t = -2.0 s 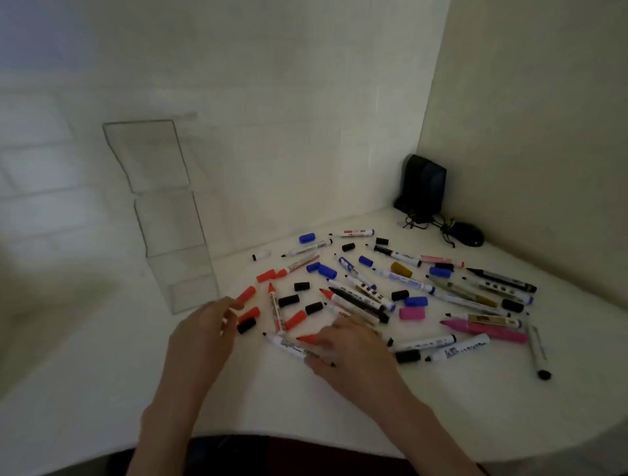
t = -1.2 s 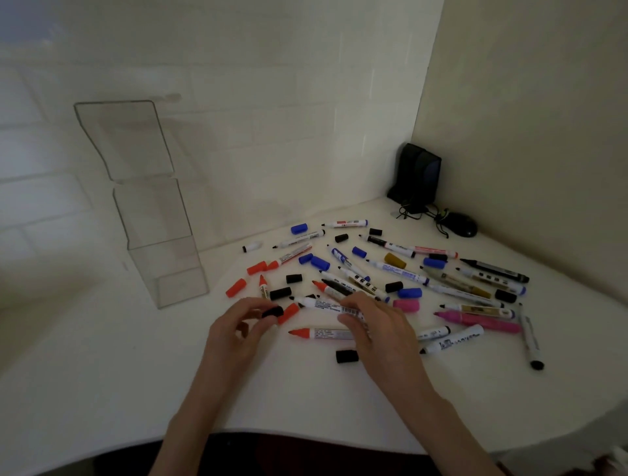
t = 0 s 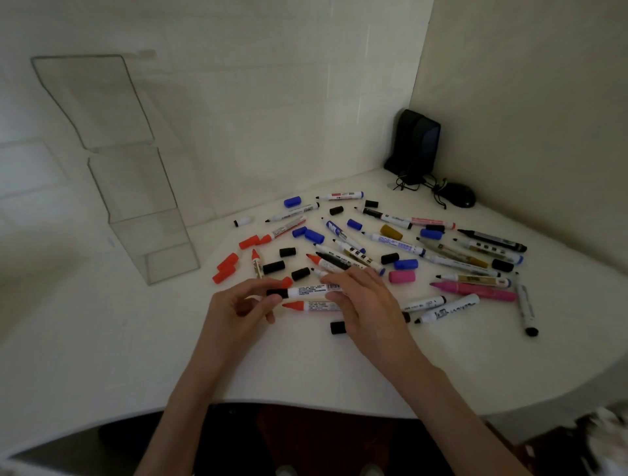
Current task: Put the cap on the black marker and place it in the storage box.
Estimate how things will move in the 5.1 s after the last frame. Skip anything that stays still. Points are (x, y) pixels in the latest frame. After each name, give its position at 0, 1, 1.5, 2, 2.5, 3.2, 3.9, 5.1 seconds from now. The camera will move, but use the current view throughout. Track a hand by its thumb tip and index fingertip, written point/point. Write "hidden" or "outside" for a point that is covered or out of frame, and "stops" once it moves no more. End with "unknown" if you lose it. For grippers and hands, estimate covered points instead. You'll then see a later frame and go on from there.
white marker with black tip and dense print: (316, 291) (308, 296) (307, 305) (301, 311) (317, 274) (123, 168) (135, 222) (157, 251)
black marker cap: (278, 293) (271, 297) (270, 310) (269, 315) (281, 263) (67, 120) (121, 180) (170, 213)
left hand: (276, 298)/(284, 284) (271, 298)/(282, 290) (272, 253)/(320, 270) (274, 264)/(315, 285) (286, 270)/(288, 257) (79, 125)/(56, 105) (126, 184)/(117, 167) (328, 300)/(335, 284)
right hand: (333, 295)/(324, 277) (324, 301)/(315, 287) (326, 301)/(311, 291) (321, 305)/(310, 293) (332, 283)/(321, 260) (333, 289)/(325, 268) (268, 275)/(259, 257) (388, 290)/(376, 282)

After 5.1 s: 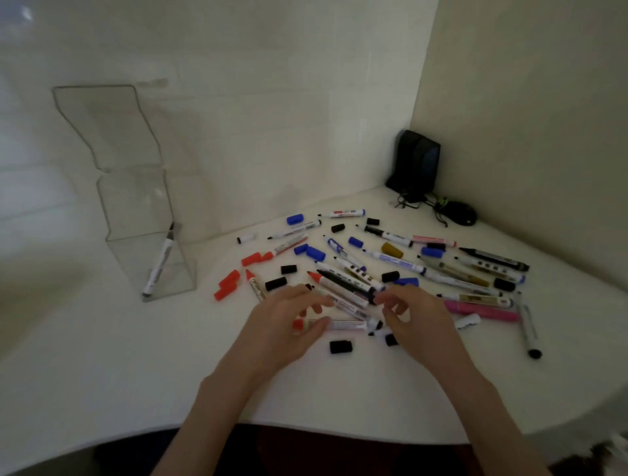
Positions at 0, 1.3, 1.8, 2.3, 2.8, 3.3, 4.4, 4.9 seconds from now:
white marker with black tip: hidden (375, 317) (369, 322) (345, 333) (319, 340) (329, 322) (121, 191) (159, 245)
black marker cap: (341, 346) (333, 330) (331, 328) (312, 336) (291, 346) (285, 302) (73, 146) (148, 209)
left hand: (326, 319)/(333, 303) (345, 339)/(334, 326) (347, 334)/(340, 320) (276, 270)/(326, 292) (293, 282)/(331, 312) (306, 297)/(306, 287) (83, 158)/(70, 132) (153, 207)/(151, 198)
right hand: (387, 309)/(375, 301) (393, 317)/(383, 311) (386, 325)/(370, 310) (360, 330)/(343, 320) (335, 340)/(318, 324) (323, 322)/(312, 307) (249, 349)/(261, 350) (249, 348)/(260, 349)

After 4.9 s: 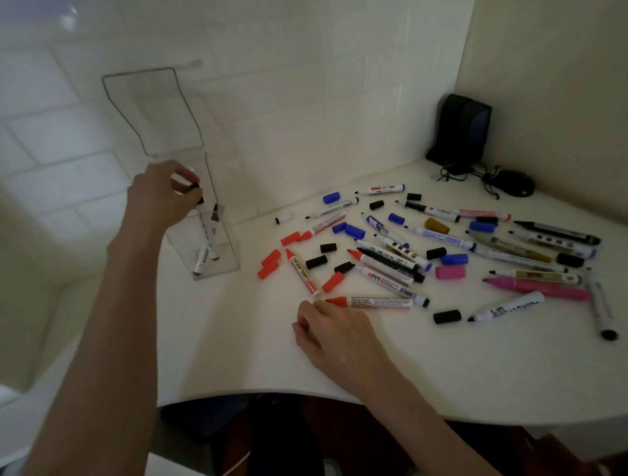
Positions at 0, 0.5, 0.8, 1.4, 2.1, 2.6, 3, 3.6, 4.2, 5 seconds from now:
white marker with black tip and dense print: (203, 252) (203, 252) (203, 252) (204, 248) (225, 240) (216, 240) (210, 240) stops
white marker with black tip: (206, 226) (223, 236) (224, 235) (221, 237) (223, 236) (223, 238) (210, 244) stops
black marker cap: (195, 191) (213, 204) (214, 198) (209, 202) (210, 202) (210, 214) (181, 226) stops
white marker with bold black lettering: (507, 307) (507, 307) (507, 307) (507, 307) (507, 307) (507, 307) (507, 307) (507, 307) (509, 313) (470, 309)
black marker cap: (447, 317) (447, 317) (447, 317) (447, 317) (447, 317) (447, 317) (447, 317) (447, 317) (447, 317) (420, 312)
left hand: (199, 189)/(197, 181) (215, 199)/(206, 192) (194, 200)/(201, 187) (208, 231)/(205, 220) (206, 219)/(216, 202) (207, 211)/(214, 192) (182, 181)/(195, 165) (289, 270)/(307, 263) (451, 321)/(448, 296) (428, 321)/(428, 303)
right hand: (296, 323)/(307, 325) (297, 322)/(308, 325) (298, 322)/(309, 325) (298, 323)/(309, 324) (298, 322)/(309, 325) (298, 322)/(308, 326) (297, 322)/(309, 325) (325, 322)/(334, 321) (507, 322)/(484, 303) (468, 312)/(451, 297)

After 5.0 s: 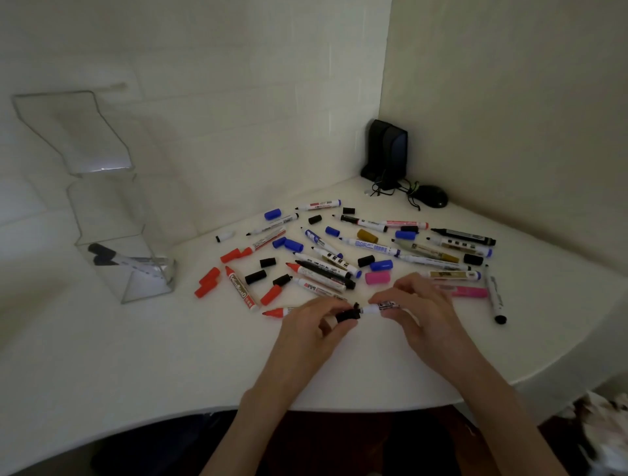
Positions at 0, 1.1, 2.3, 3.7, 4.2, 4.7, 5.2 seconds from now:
white marker with bold black lettering: (383, 307) (320, 313) (292, 317) (92, 201) (135, 239) (145, 258) (145, 258)
black marker cap: (347, 315) (286, 312) (252, 317) (51, 169) (116, 213) (121, 228) (126, 242)
left hand: (354, 322)/(354, 307) (291, 313)/(297, 305) (280, 301)/(280, 290) (63, 179)/(45, 155) (124, 221)/(117, 205) (124, 224)/(128, 215) (164, 260)/(177, 244)
right hand: (389, 311)/(374, 299) (315, 320)/(305, 304) (287, 323)/(279, 306) (269, 333)/(257, 326) (268, 332)/(256, 324) (267, 332)/(256, 325) (320, 313)/(314, 293)

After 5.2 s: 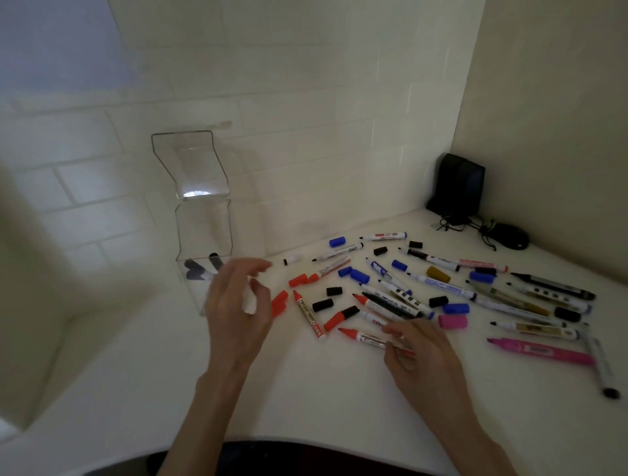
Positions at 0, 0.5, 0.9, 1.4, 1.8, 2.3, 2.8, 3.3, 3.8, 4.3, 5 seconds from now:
white marker with red tip: (376, 343) (389, 345) (417, 337) (415, 326) (414, 323) (413, 327) (401, 337) (392, 339) (371, 339) (371, 333) (371, 333)
red marker cap: (335, 321) (335, 321) (332, 304) (344, 306) (342, 303) (351, 319) (357, 331) (349, 325) (335, 326) hidden hidden
white marker with black tip and red logo: (381, 323) (381, 323) (381, 323) (381, 323) (381, 323) (381, 323) hidden hidden hidden (399, 331) (406, 318)
left hand: (254, 284)/(266, 270) (340, 319)/(330, 310) (336, 307)/(333, 300) (342, 310)/(338, 297) (345, 314)/(345, 289) (353, 324)/(356, 310) (356, 332)/(368, 325) (349, 331)/(354, 318) (337, 323)/(341, 316) (352, 304)/(347, 297) (350, 316)/(359, 300)
right hand: (392, 353)/(387, 332) (396, 358)/(396, 342) (437, 353)/(436, 333) (434, 339)/(427, 320) (434, 335)/(426, 318) (433, 339)/(425, 321) (419, 345)/(406, 324) (399, 351)/(392, 331) (382, 344)/(382, 326) (407, 341)/(411, 329) (431, 330)/(425, 313)

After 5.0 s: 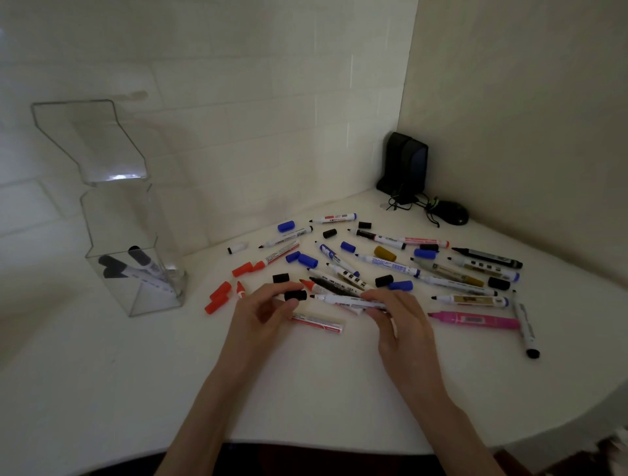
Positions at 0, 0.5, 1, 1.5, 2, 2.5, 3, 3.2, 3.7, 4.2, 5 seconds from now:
white marker with black tip and red logo: (348, 301) (346, 306) (342, 309) (334, 303) (112, 208) (141, 244) (160, 264) (160, 264) (160, 264) hidden hidden
black marker cap: (295, 295) (300, 301) (309, 306) (299, 294) (33, 187) (116, 218) (140, 238) (140, 238) (140, 238) hidden hidden
white marker with black end: (525, 326) (525, 326) (525, 326) (525, 326) (525, 326) (525, 326) (525, 326) (525, 326) (525, 326) (525, 318) (566, 305)
left hand: (293, 303)/(301, 286) (298, 308)/(305, 287) (305, 306)/(316, 296) (300, 297)/(305, 288) (45, 188)/(18, 178) (118, 218)/(110, 199) (117, 225)/(122, 207) (150, 253)/(164, 229) (362, 303)/(379, 294) (438, 304)/(450, 289) (500, 280)/(498, 274)
right hand: (374, 310)/(368, 294) (369, 310)/(363, 300) (367, 314)/(357, 297) (349, 312)/(343, 289) (327, 325)/(331, 291) (327, 329)/(326, 300) (329, 329)/(327, 300) (333, 326)/(333, 300) (467, 337)/(452, 312) (527, 336)/(531, 325) (564, 332)/(570, 328)

